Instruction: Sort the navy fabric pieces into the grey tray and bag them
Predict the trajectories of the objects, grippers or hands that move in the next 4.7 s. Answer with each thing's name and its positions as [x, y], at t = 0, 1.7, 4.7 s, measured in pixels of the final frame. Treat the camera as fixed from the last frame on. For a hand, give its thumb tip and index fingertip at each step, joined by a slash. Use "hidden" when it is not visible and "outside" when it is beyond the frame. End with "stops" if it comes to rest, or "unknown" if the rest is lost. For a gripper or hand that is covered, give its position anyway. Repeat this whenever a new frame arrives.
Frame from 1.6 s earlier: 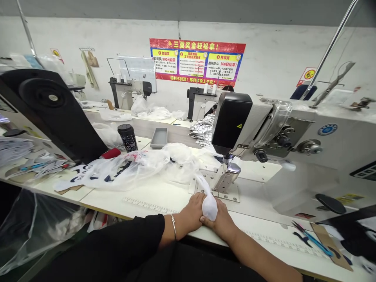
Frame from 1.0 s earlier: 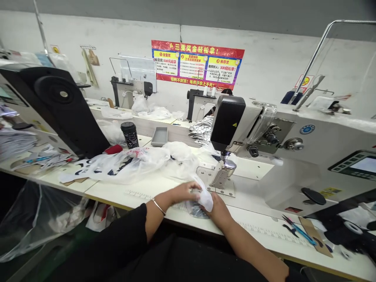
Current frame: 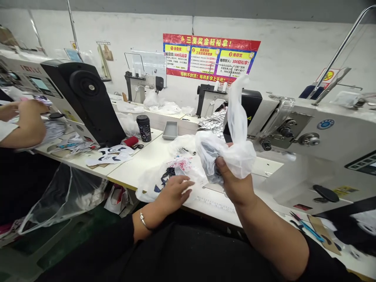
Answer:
white plastic bag with red and blue print: [167, 175] [191, 172] [232, 191]
right hand: [218, 158]/[224, 144] [229, 157]/[228, 153] [258, 187]/[253, 176]

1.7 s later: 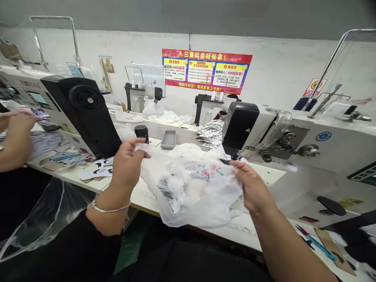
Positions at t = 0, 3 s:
white plastic bag with red and blue print: [191, 188] [234, 207]
right hand: [230, 170]/[228, 165] [261, 200]/[256, 189]

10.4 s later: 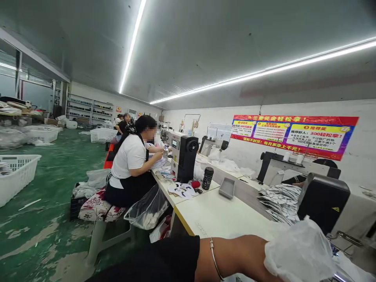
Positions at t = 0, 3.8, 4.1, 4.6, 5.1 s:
white plastic bag with red and blue print: [294, 255] hidden [278, 264] [279, 267] outside

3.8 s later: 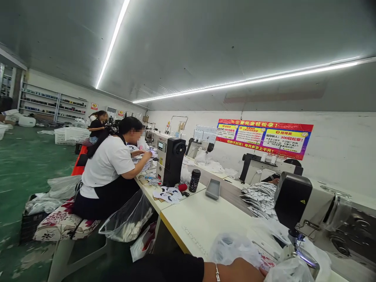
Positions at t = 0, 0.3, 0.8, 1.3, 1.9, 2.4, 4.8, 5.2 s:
white plastic bag with red and blue print: hidden [261, 259] [262, 263] outside outside [242, 249] [206, 201] [206, 201]

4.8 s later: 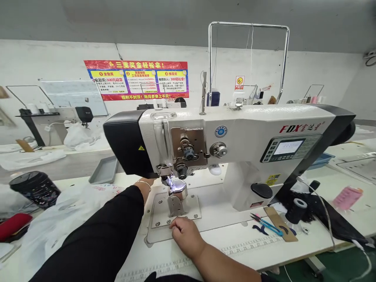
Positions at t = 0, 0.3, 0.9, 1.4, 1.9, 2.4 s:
translucent plastic bag of navy pieces: hidden hidden [107, 216] [15, 267] outside [105, 269]
right hand: [176, 230]/[167, 229] [176, 227]/[170, 228] [176, 229]/[172, 231] [173, 230]/[171, 226] [131, 277]/[130, 254] [129, 256]/[134, 251]

